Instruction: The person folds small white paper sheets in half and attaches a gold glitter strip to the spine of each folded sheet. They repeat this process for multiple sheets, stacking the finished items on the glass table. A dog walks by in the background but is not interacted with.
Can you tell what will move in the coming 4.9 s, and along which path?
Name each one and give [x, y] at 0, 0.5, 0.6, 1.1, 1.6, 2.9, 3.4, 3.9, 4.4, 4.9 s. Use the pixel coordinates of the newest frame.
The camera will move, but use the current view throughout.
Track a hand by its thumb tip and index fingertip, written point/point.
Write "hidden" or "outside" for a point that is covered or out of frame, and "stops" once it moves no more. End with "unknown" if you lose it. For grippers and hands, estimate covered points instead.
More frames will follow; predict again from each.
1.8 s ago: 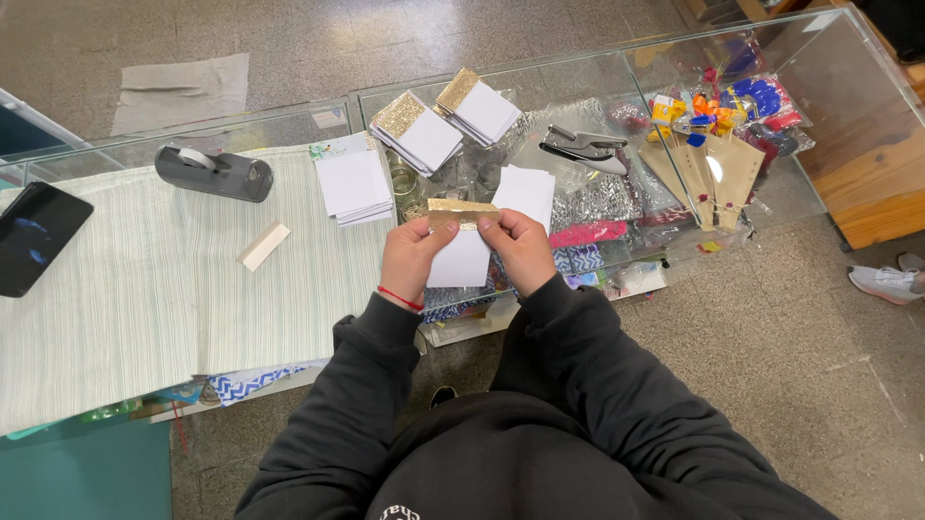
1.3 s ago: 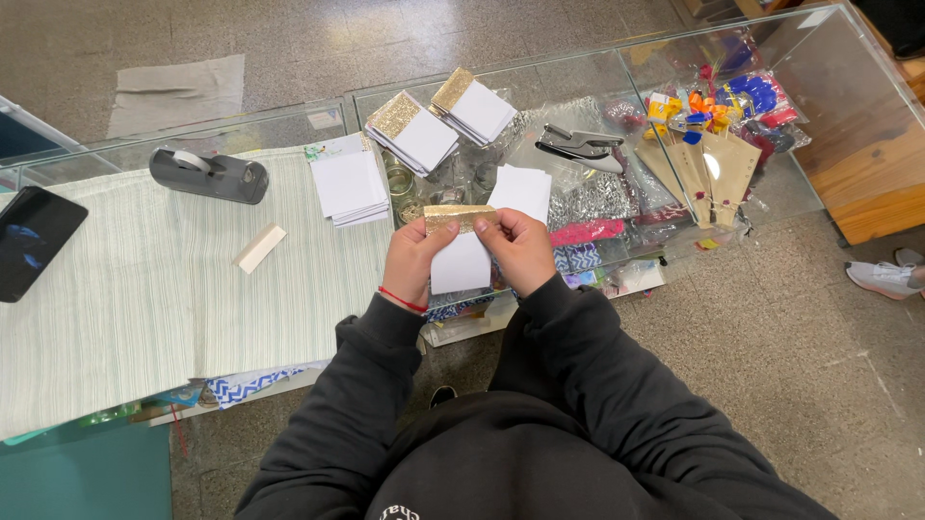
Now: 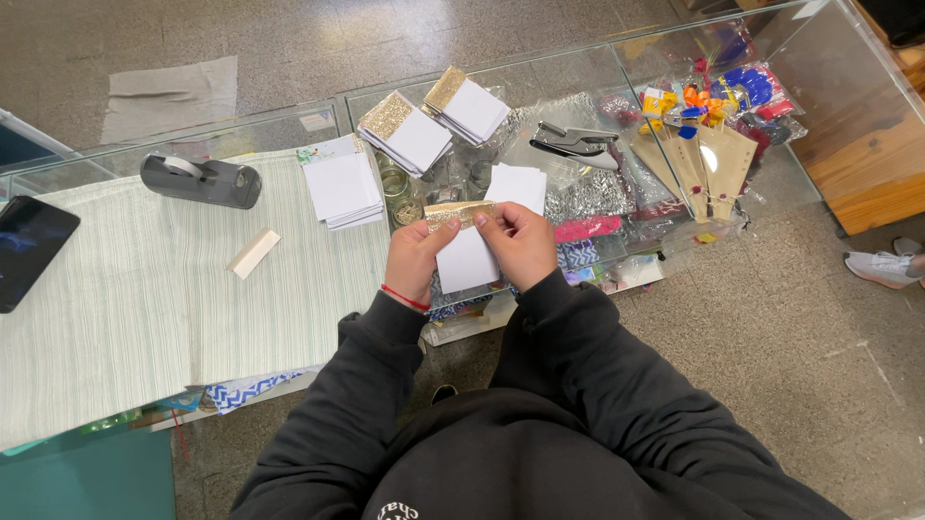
folded gold glitter strip: [458, 214] [465, 212] [467, 215] [502, 222] [523, 222] [500, 204] [485, 197] [382, 211] [223, 253] [247, 242]
small white paper sheet: [465, 260] [469, 263] [474, 266] [503, 268] [528, 267] hidden [493, 240] [504, 211] stops
left hand: [461, 221]/[452, 240] [467, 226]/[463, 237] [468, 227]/[461, 242] [499, 231]/[486, 251] [524, 236]/[504, 248] [497, 218]/[480, 238] [484, 208]/[467, 233] [372, 220]/[368, 225] [238, 269]/[229, 261] [257, 261]/[258, 245]
right hand: [482, 218]/[484, 226] [480, 224]/[478, 221] [483, 223]/[483, 221] [516, 229]/[522, 231] [537, 231]/[541, 234] [659, 187]/[665, 172] [506, 233]/[526, 200] [528, 196]/[546, 170] [530, 202]/[539, 174] [528, 201]/[533, 183]

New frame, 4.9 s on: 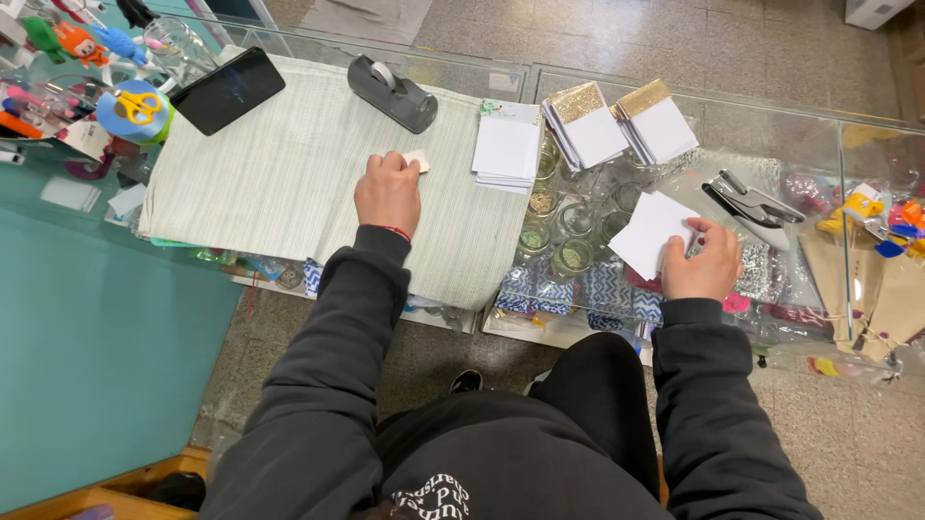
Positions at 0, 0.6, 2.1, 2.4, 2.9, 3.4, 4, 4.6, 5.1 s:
small white paper sheet: [649, 237] [654, 238] [702, 232] stops
white notepad with green floral header strip: [507, 142] [509, 143] [572, 196] [595, 220] [598, 224] [598, 224] [595, 224] [597, 225] [597, 235]
left hand: [406, 182]/[414, 169] [496, 176]/[504, 152] [527, 167]/[533, 168] [584, 197]/[594, 208] [569, 206]/[610, 205] [574, 215]/[604, 214] [570, 211]/[603, 218] [569, 212]/[606, 221] [578, 220]/[607, 231]
right hand: [675, 241]/[690, 227] [677, 243]/[685, 233] [609, 230]/[605, 218] [630, 231]/[638, 218] [575, 265]/[587, 242] [589, 261]/[593, 245] [587, 259]/[602, 237] [593, 259]/[601, 242] [607, 253]/[608, 237]

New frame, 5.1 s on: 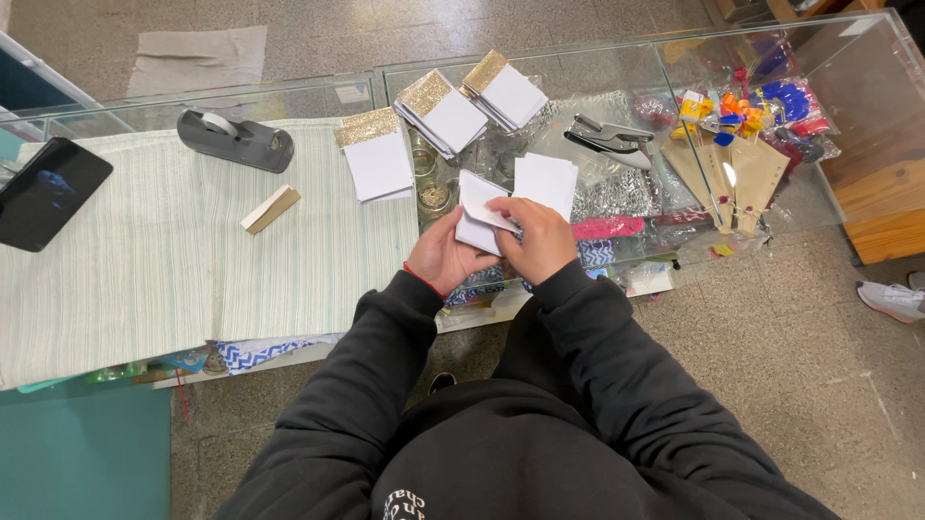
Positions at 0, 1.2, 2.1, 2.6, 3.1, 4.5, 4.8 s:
white notepad with green floral header strip: [481, 212] [491, 224] [490, 219] [485, 226] [483, 243] stops
left hand: [460, 203]/[491, 204] [490, 223]/[492, 212] [490, 219]/[491, 210] [489, 230]/[489, 215] [488, 233]/[488, 228] [496, 244]/[494, 247] [497, 235]/[497, 239]
right hand: [496, 225]/[491, 210] [516, 190]/[514, 185] [512, 186]/[510, 180] [499, 202]/[497, 192] [501, 229]/[490, 218] [500, 221]/[511, 218] [508, 210]/[521, 202]

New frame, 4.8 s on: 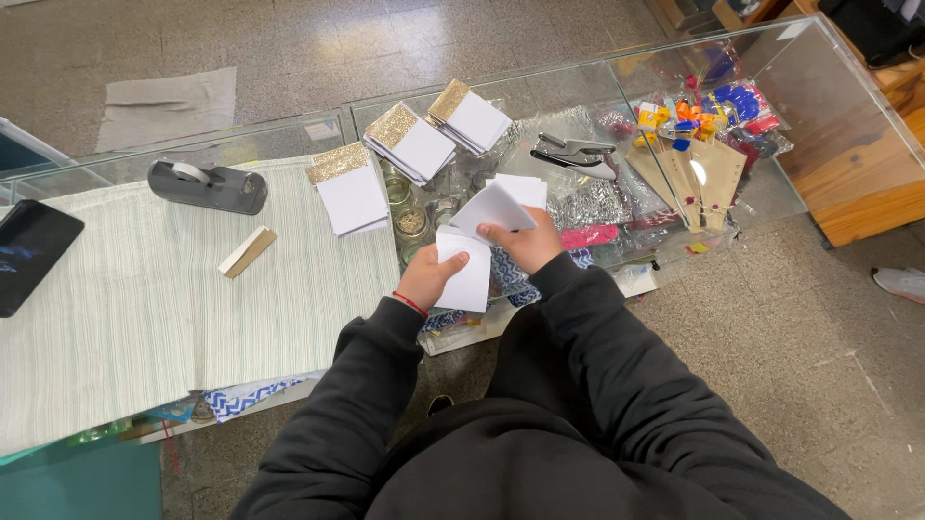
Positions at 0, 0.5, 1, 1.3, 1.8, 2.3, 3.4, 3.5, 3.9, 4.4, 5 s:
white notepad with green floral header strip: [462, 270] [453, 254] [452, 247] [453, 239] [457, 237] [460, 236] [465, 255] [464, 255] [466, 273] [468, 272] [467, 257]
small bunch of white paper sheets: [493, 211] [512, 203] [519, 207] [519, 207] [519, 207] [519, 207] [519, 207] [519, 207] [519, 207] [519, 207] hidden
small bunch of white paper sheets: hidden hidden hidden hidden hidden hidden hidden hidden [482, 237] [522, 193] [522, 200]
left hand: [473, 256]/[474, 260] [450, 248]/[447, 230] [439, 229]/[451, 225] [426, 229]/[450, 234] [437, 226]/[453, 229] [439, 227]/[454, 230] [461, 251]/[465, 241] [456, 248]/[463, 245] [471, 257]/[469, 260] [472, 257]/[470, 261] [465, 246]/[465, 245]
right hand: [482, 230]/[495, 221] [531, 203]/[513, 188] [457, 291]/[447, 249] [458, 280]/[454, 250] [462, 277]/[455, 247] [466, 275]/[457, 246] [475, 263]/[472, 247] [481, 258]/[474, 239] [482, 250]/[480, 248] [528, 201]/[522, 195] [495, 243]/[481, 230]

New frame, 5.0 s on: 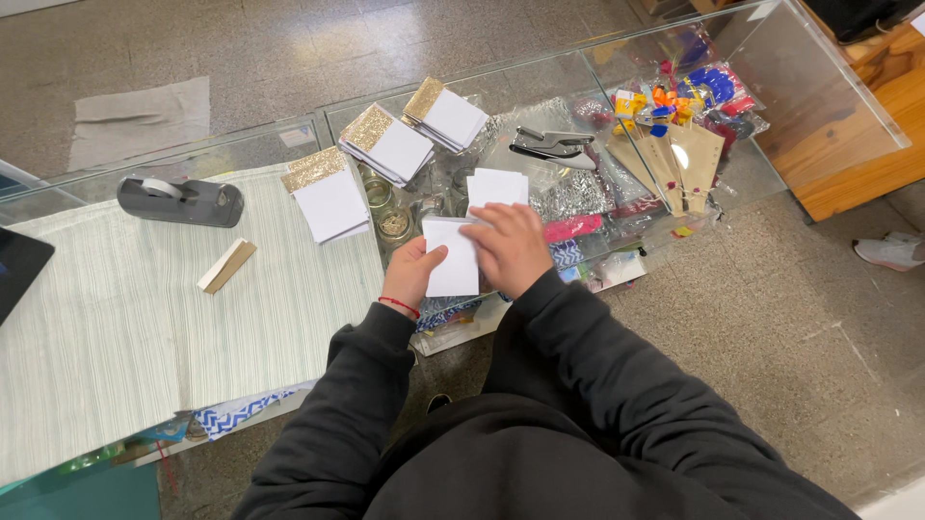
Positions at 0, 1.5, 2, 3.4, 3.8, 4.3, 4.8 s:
right hand: [478, 242]/[462, 229] [458, 237]/[455, 231] [457, 240]/[456, 239] [455, 244]/[487, 251] [452, 246]/[451, 242] [451, 244]/[451, 241] [460, 248]/[467, 248]

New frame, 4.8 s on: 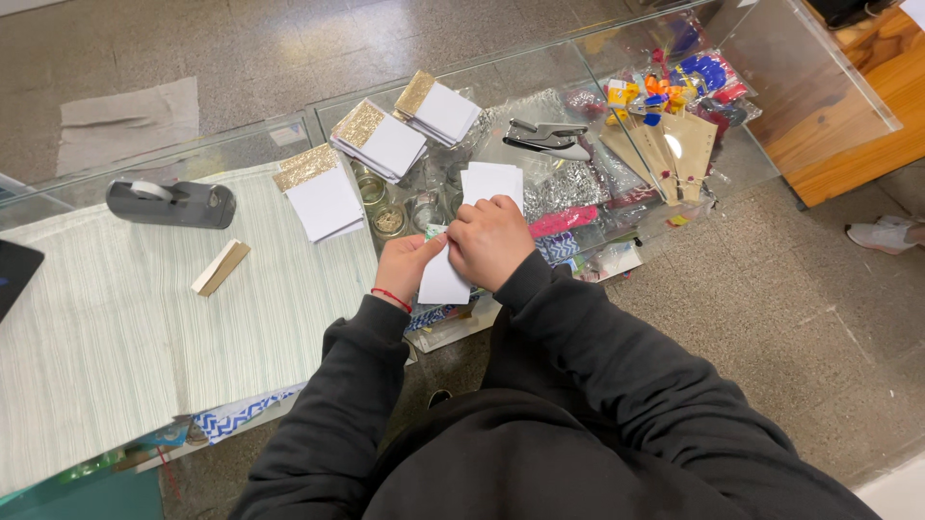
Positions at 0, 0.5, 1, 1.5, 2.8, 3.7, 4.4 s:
white notepad with green floral header strip: [444, 267] [469, 262] [504, 253] [483, 231] [221, 243] hidden [219, 271]
left hand: [445, 242]/[443, 255] [474, 238]/[470, 247] [509, 229]/[503, 237] [484, 214]/[478, 218] [191, 255]/[184, 260] [238, 255]/[234, 240] [290, 203]/[295, 199]
right hand: [453, 241]/[460, 241] [485, 232]/[495, 230] [528, 219]/[538, 222] [600, 184]/[605, 187] [502, 209]/[509, 177] [507, 207]/[508, 188] [507, 208]/[507, 190]

